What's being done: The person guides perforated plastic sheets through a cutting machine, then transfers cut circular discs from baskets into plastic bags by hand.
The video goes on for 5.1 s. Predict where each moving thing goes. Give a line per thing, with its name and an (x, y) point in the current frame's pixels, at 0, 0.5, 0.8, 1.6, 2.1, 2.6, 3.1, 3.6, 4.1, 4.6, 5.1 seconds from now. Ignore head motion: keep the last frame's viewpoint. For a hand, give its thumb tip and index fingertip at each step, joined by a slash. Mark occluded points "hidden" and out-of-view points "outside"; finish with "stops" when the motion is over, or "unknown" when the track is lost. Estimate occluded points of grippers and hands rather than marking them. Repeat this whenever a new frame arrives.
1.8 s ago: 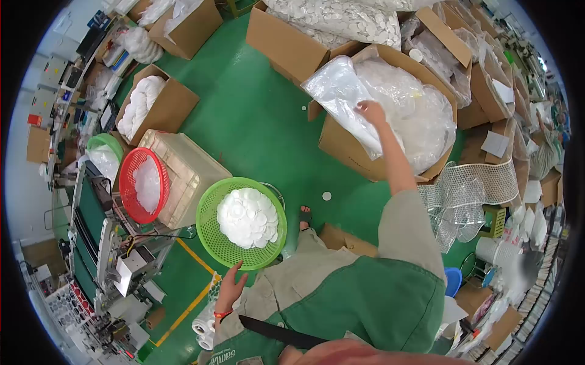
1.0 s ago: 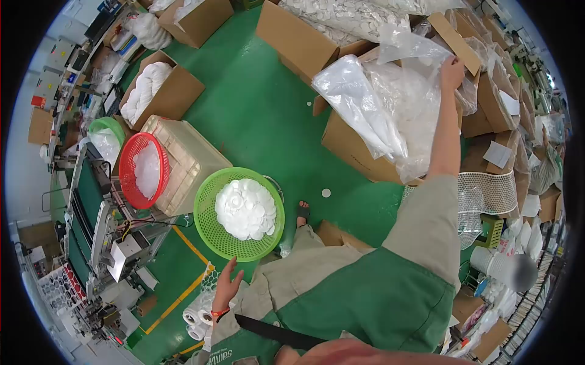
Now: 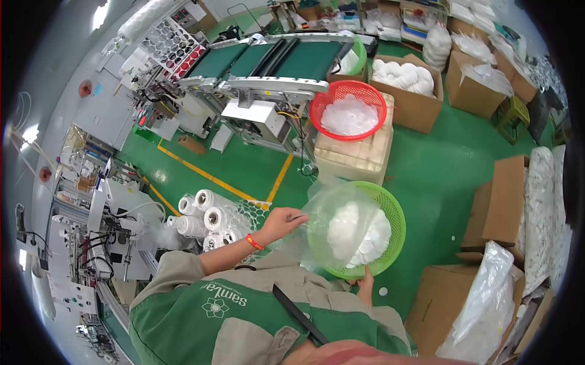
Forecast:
green plastic basket: (358, 230) (341, 289) (330, 314) (320, 330) (304, 361) (309, 359) (317, 346) (319, 341) (319, 338) (321, 335) (328, 326)
clear plastic bag: (336, 224) (291, 227) (327, 228) (383, 324) outside outside outside outside outside (379, 359) (413, 364)
pile of white plastic discs: (359, 234) (347, 277) (341, 307) (323, 319) (308, 340) (314, 342) (319, 333) (320, 328) (320, 325) (322, 324) (358, 323)
left hand: (306, 219)/(303, 219) (265, 177)/(267, 184) (332, 184)/(334, 184) (422, 341)/(416, 338) outside (394, 359)/(400, 361) (406, 354)/(407, 353) (385, 353)/(387, 355) (379, 351)/(376, 351) (374, 333)/(381, 335) (418, 328)/(422, 333)
right hand: (365, 266)/(364, 267) (305, 336)/(310, 335) (271, 341)/(274, 341) (269, 356)/(274, 363) outside outside outside outside outside outside outside

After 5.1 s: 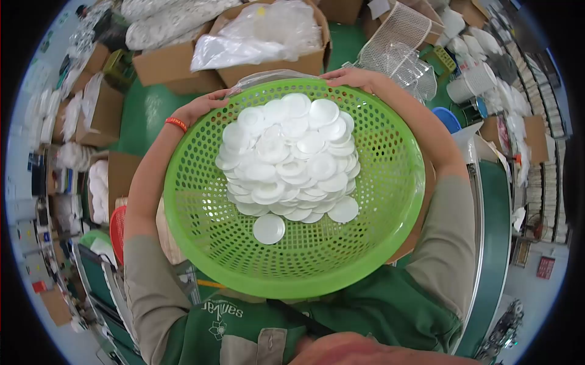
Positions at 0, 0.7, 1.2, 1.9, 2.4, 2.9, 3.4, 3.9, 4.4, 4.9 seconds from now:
green plastic basket: (294, 188) (276, 252) (283, 258) (285, 261) (289, 265) (290, 264) (288, 267) (290, 267) (284, 268) (213, 200)
clear plastic bag: (274, 77) (222, 166) (238, 186) (239, 204) (247, 213) (255, 215) (247, 225) (262, 230) (252, 235) (205, 287)
pile of white plastic discs: (289, 158) (267, 233) (270, 232) (268, 236) (273, 242) (271, 238) (268, 241) (263, 232) (248, 235) (200, 289)
left hand: (230, 102)/(240, 93) (218, 206)/(219, 202) (225, 218)/(229, 219) (232, 231)/(236, 228) (236, 237)/(241, 234) (238, 235)/(245, 235) (241, 246)/(248, 245) (251, 251)/(257, 251) (235, 251)/(240, 248) (200, 295)/(199, 298)
right hand: (327, 84)/(319, 82) (270, 162)/(269, 165) (275, 179)/(274, 181) (278, 193)/(276, 195) (282, 202)/(281, 204) (282, 200)/(281, 202) (284, 210)/(283, 212) (284, 210)/(285, 212) (281, 214)/(279, 214) (261, 193)/(260, 190)

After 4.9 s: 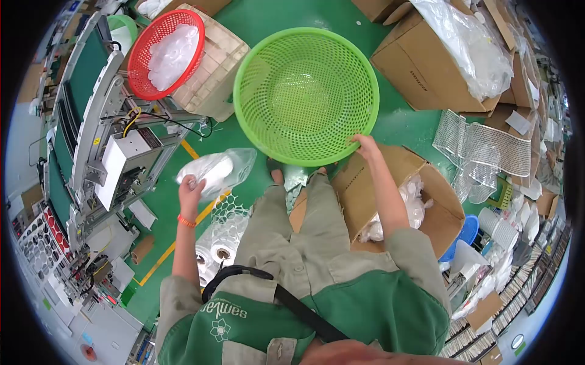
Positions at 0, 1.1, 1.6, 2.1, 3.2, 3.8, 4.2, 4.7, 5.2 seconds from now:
green plastic basket: (306, 97) (302, 86) stops
clear plastic bag: (216, 173) (119, 269) (282, 213) (282, 180) (353, 235) (341, 256) (322, 247) (346, 243) (317, 224)
pile of white plastic discs: (207, 172) (156, 296) (273, 249) (269, 197) (344, 221) (345, 260) (323, 240) (347, 246) (316, 232)
right hand: (353, 139)/(352, 134) (64, 245)/(34, 200) unknown

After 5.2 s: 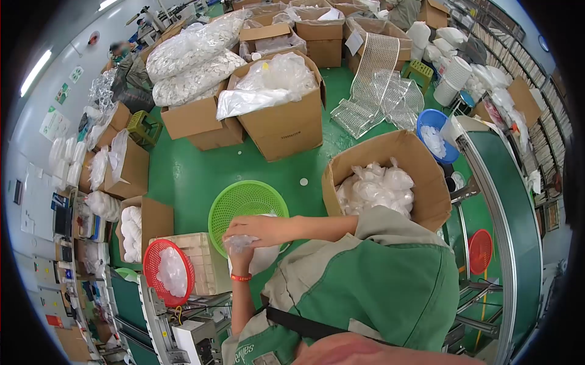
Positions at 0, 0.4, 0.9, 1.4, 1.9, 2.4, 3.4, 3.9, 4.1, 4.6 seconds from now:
clear plastic bag: (257, 248) (252, 235) (262, 246) (258, 232) (268, 235) (274, 232) (267, 244) (268, 248) (265, 249) (283, 246)
pile of white plastic discs: (261, 252) (255, 239) (264, 254) (259, 238) (269, 240) (275, 239) (270, 249) (270, 253) (267, 253) (286, 249)
left hand: (252, 238)/(246, 230) (246, 229)/(237, 226) (248, 235)/(245, 223) (245, 228)/(241, 223) (258, 243)/(259, 227) (256, 231)/(255, 222) (240, 234)/(245, 227) (253, 238)/(252, 239) (242, 243)/(244, 244) (296, 231)/(292, 215)
right hand: (253, 247)/(231, 240) (240, 217)/(243, 214) (251, 237)/(241, 210) (255, 231)/(258, 222) (265, 227)/(267, 218) (262, 220)/(258, 212) (250, 226)/(255, 217) (258, 244)/(265, 233) (258, 248)/(278, 245) (283, 227)/(309, 232)

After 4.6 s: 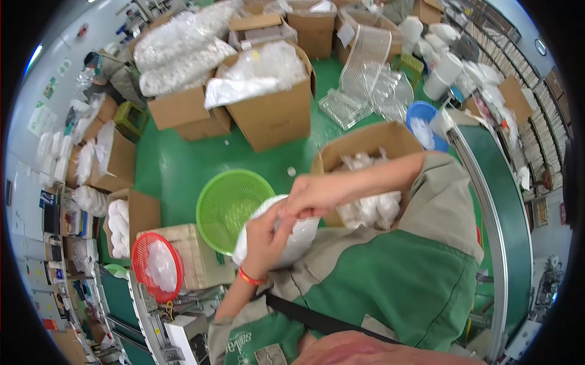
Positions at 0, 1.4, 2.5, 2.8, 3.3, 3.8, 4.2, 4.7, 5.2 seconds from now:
green plastic basket: (237, 212) (237, 212) (217, 203) (160, 172) (149, 250) (153, 257) stops
red plastic basket: (158, 267) (158, 267) (151, 262) (165, 246) (225, 220) (243, 219) (249, 218) (251, 222) (221, 160)
clear plastic bag: hidden hidden hidden hidden hidden hidden hidden (232, 91) (209, 140)
left hand: (293, 218)/(289, 202) (225, 279)/(222, 264) (177, 267)/(179, 266) (194, 264)/(196, 263) (243, 250)/(245, 250) (252, 255)/(252, 255) (250, 254)/(248, 257) (255, 248)/(239, 260) (217, 154)/(210, 153)
right hand: (280, 213)/(308, 219) (249, 215)/(249, 214) (253, 193)/(254, 193) (194, 167)/(196, 165) (166, 238)/(171, 237) (186, 259)/(188, 253) (216, 162)/(215, 162) (248, 71)/(256, 72) (224, 158)/(217, 159)

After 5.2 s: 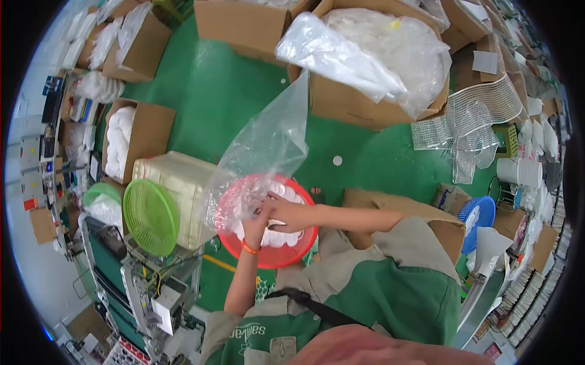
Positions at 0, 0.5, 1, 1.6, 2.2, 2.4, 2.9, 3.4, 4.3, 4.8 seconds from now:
red plastic basket: (269, 224) (267, 219) (278, 234) (374, 267) (388, 287) (411, 333) (395, 289) (391, 272) (389, 264) (359, 260)
clear plastic bag: (261, 155) (269, 280) (230, 274) (194, 265) (359, 199) (383, 221) (422, 173) (406, 171) (393, 197) (376, 119)
left hand: (265, 207)/(255, 191) (256, 311)/(261, 304) (207, 354)/(208, 350) (233, 307)/(214, 306) (402, 275)/(400, 267) (420, 293)/(420, 286) (413, 200)/(411, 196) (399, 170)/(405, 169) (368, 223)/(370, 212) (348, 167)/(353, 158)
right hand: (274, 222)/(263, 215) (308, 230)/(313, 224) (321, 266)/(321, 261) (375, 306)/(377, 302) (429, 294)/(444, 291) (445, 300)/(461, 297) (482, 231)/(478, 225) (463, 220)/(460, 221) (428, 235)/(431, 227) (434, 189)/(428, 176)

